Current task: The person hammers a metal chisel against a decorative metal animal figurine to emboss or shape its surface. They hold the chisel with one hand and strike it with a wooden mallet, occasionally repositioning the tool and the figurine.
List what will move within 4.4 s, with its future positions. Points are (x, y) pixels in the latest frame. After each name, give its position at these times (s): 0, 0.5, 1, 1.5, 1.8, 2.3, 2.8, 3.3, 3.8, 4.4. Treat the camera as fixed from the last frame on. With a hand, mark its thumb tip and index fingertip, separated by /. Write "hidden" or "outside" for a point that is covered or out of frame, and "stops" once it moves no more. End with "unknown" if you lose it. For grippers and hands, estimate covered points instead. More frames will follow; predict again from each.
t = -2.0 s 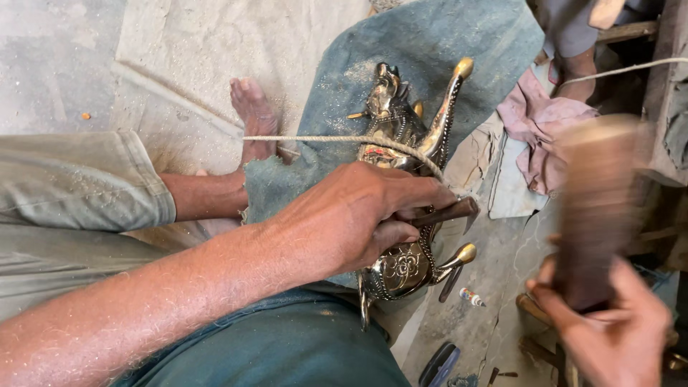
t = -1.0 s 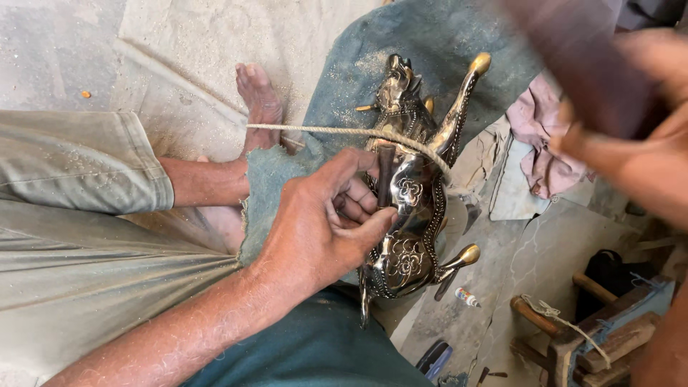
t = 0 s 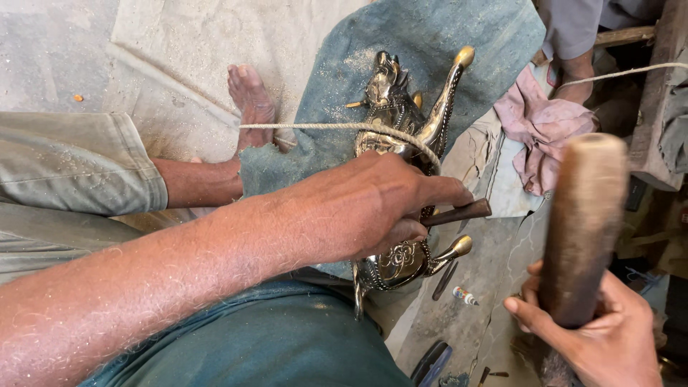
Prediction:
dark metal chisel: (456, 214) (437, 238) (421, 265) (398, 285) (388, 232) (395, 201) (362, 173) (309, 130) (302, 138) (330, 150)
wooden mallet stick: (578, 247) (544, 298) (593, 345) outside outside (551, 254) (507, 213) (478, 132) (457, 143) (487, 180)
left hand: (425, 242)/(472, 194) (396, 260)/(457, 224) (369, 272)/(435, 257) (353, 287)/(425, 291) (360, 265)/(410, 233) (366, 232)/(404, 177) (342, 205)/(371, 148) (299, 170)/(313, 119) (294, 178)/(304, 128) (313, 182)/(332, 132)
right hand: (521, 307)/(535, 279) (504, 358)/(514, 319) (486, 373)/(507, 368) outside/(527, 376) (542, 368)/(555, 365) (511, 315)/(545, 262) (520, 270)/(521, 227) (498, 193)/(503, 157) (473, 186)/(475, 132) (465, 241)/(473, 213)

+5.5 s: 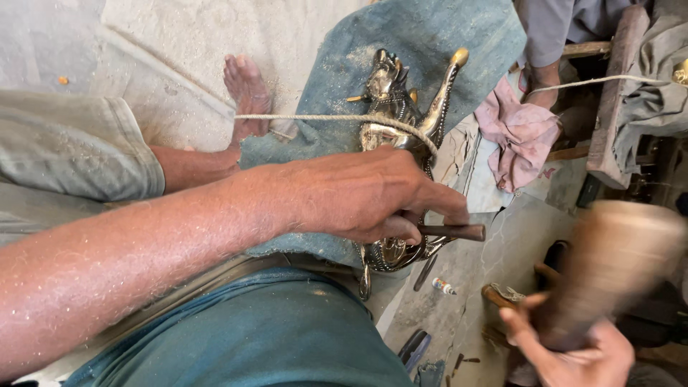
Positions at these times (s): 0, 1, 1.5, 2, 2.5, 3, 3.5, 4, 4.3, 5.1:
dark metal chisel: (450, 231) (429, 188) (438, 194) (434, 192) (449, 216) (428, 190) (433, 192) (414, 120) (421, 151) (416, 190)
wooden mallet stick: (597, 285) (613, 324) (574, 216) (591, 188) (532, 267) (590, 228) (538, 233) (446, 251) (570, 235) (525, 265)
left hand: (417, 246)/(464, 219) (406, 222)/(430, 173) (420, 223)/(448, 177) (416, 224)/(434, 176) (428, 238)/(466, 194) (412, 222)/(433, 175) (410, 222)/(435, 180) (393, 158)/(419, 104) (395, 177)/(423, 132) (390, 172)/(434, 176)
right hand: (517, 327)/(533, 310) (556, 312)/(607, 293) (554, 271)/(577, 241) (551, 247)/(567, 246) (518, 315)/(538, 264) (528, 277)/(545, 268) (541, 284)/(551, 243) (439, 298)/(460, 264) (500, 294)/(527, 256) (439, 298)/(459, 282)

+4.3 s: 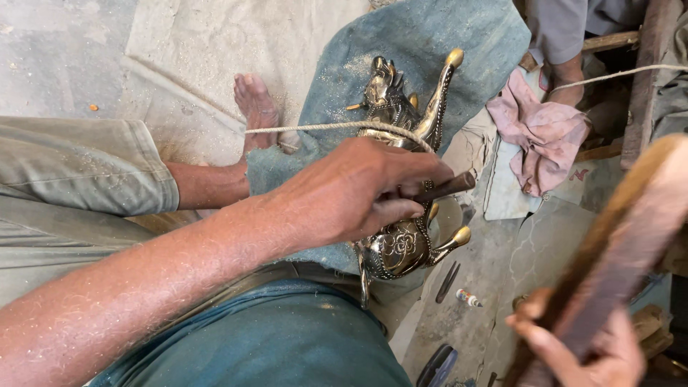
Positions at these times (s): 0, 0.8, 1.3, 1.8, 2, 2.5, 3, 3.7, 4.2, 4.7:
dark metal chisel: (444, 189) (440, 227) (408, 260) (424, 199) (434, 210) (426, 239) (416, 215) (375, 149) (377, 157) (390, 202)
wooden mallet stick: (611, 263) (562, 293) outside (532, 303) (537, 306) (566, 343) (584, 330) (585, 111) (639, 282) (573, 275)
left hand: (418, 215)/(445, 171) (414, 210)/(458, 212) (394, 235)/(423, 245) (394, 221)/(447, 184) (392, 220)/(440, 196) (413, 212)/(459, 223) (381, 225)/(430, 207) (365, 186)/(371, 131) (365, 186)/(385, 135) (359, 218)/(408, 190)
right hand: (535, 325)/(563, 285) (471, 326)/(491, 309) (466, 331)/(481, 333) (457, 335)/(493, 307) (443, 333)/(476, 315) (462, 316)/(473, 323) (477, 303)/(501, 300) (530, 211)/(533, 162) (585, 234)/(590, 223) (471, 297)/(488, 299)

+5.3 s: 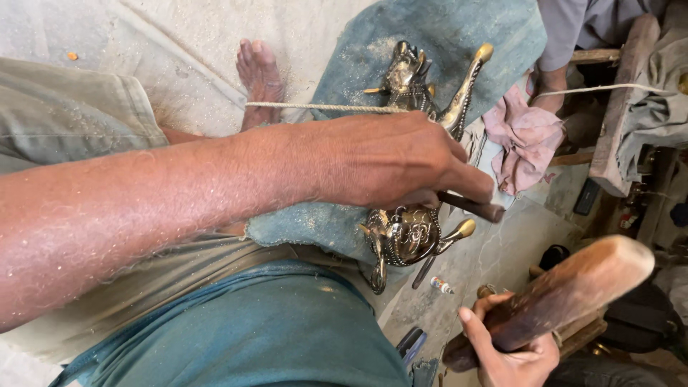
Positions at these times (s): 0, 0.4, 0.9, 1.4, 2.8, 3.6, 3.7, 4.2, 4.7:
dark metal chisel: (471, 205) (474, 206) (462, 216) (444, 163) (424, 156) (418, 240) (409, 244) (441, 162) (432, 195)
wooden mallet stick: (554, 301) (537, 290) (509, 284) (628, 240) (610, 236) (519, 325) (467, 292) (584, 286) (509, 271)
left hand: (440, 208)/(492, 204) (439, 208)/(498, 194) (437, 209)/(478, 203) (424, 191)/(462, 143) (409, 183)/(443, 138) (383, 212)/(433, 222) (386, 216)/(426, 222) (416, 190)/(454, 157) (408, 203)/(463, 186)
right hand: (467, 308)/(487, 301) (463, 306)/(488, 294) (478, 309)/(503, 295) (548, 245)/(584, 201) (546, 227)/(568, 236) (474, 297)/(494, 301) (465, 300)/(479, 299) (485, 315)/(521, 286) (489, 300)/(510, 290)

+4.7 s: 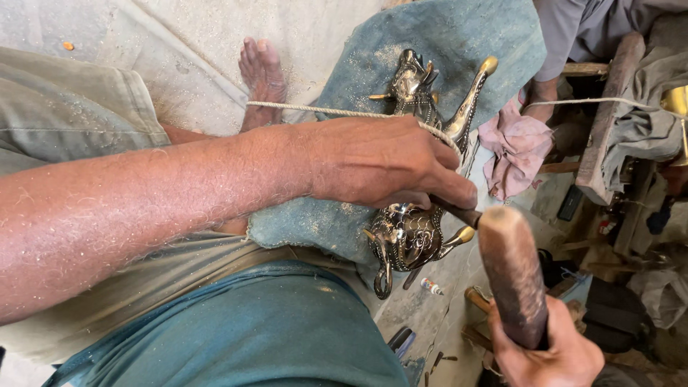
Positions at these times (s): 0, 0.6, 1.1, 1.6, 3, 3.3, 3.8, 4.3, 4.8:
dark metal chisel: (457, 211) (449, 178) (430, 160) (380, 98) (407, 160) (419, 160) (442, 167) (429, 157) (440, 155)
wooden mallet stick: (516, 282) (555, 231) (623, 150) (626, 255) (527, 273) (536, 274) (534, 231) (562, 212) (619, 153)
left hand: (432, 217)/(488, 203) (441, 204)/(486, 160) (441, 181)/(468, 130) (394, 135)/(390, 85) (411, 190)/(413, 159) (419, 187)/(423, 157) (435, 196)/(442, 157) (428, 187)/(429, 143) (436, 188)/(440, 137)
right hand: (495, 310)/(517, 300) (541, 280)/(561, 276) (588, 232)/(604, 233) (570, 239)/(582, 236) (471, 250)/(494, 243) (477, 252)/(500, 246) (485, 256)/(502, 225) (503, 259)/(531, 213) (564, 207)/(576, 189)

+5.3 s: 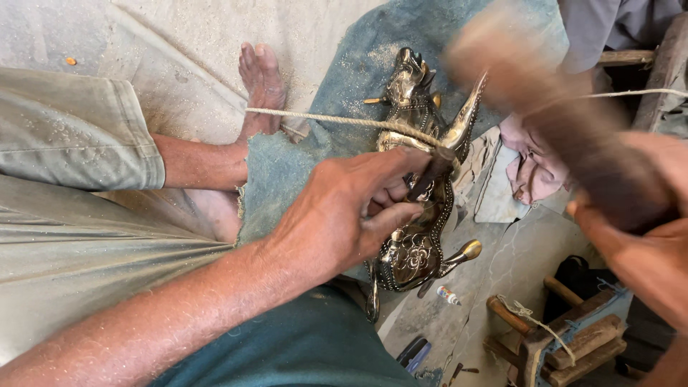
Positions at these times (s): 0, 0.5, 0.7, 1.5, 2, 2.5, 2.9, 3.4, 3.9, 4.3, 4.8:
dark metal chisel: (429, 176) (459, 211) (459, 229) (456, 230) (459, 222) (453, 232) (439, 213) (400, 176) (385, 165) (349, 117) (373, 132)
wooden mallet stick: (570, 134) (648, 248) (595, 263) (581, 296) (595, 270) (653, 323) (558, 237) (652, 269) (662, 119) (582, 179) hidden
left hand: (422, 214)/(430, 158) (429, 237)/(476, 189) (418, 250)/(471, 214) (415, 251)/(479, 235) (420, 245)/(473, 205) (417, 251)/(472, 215) (407, 238)/(450, 190) (392, 210)/(401, 158) (386, 202)/(380, 159) (360, 156)/(349, 105) (384, 171)/(388, 116)
right hand: (570, 213)/(579, 183) (563, 279)/(592, 242) (545, 310)/(571, 277) (528, 320)/(543, 313) (549, 309)/(574, 290) (564, 296)/(592, 268) (569, 293)/(579, 258) (623, 219)/(635, 218) (594, 165)/(598, 146) (484, 247)/(499, 203) (494, 285)/(519, 249)

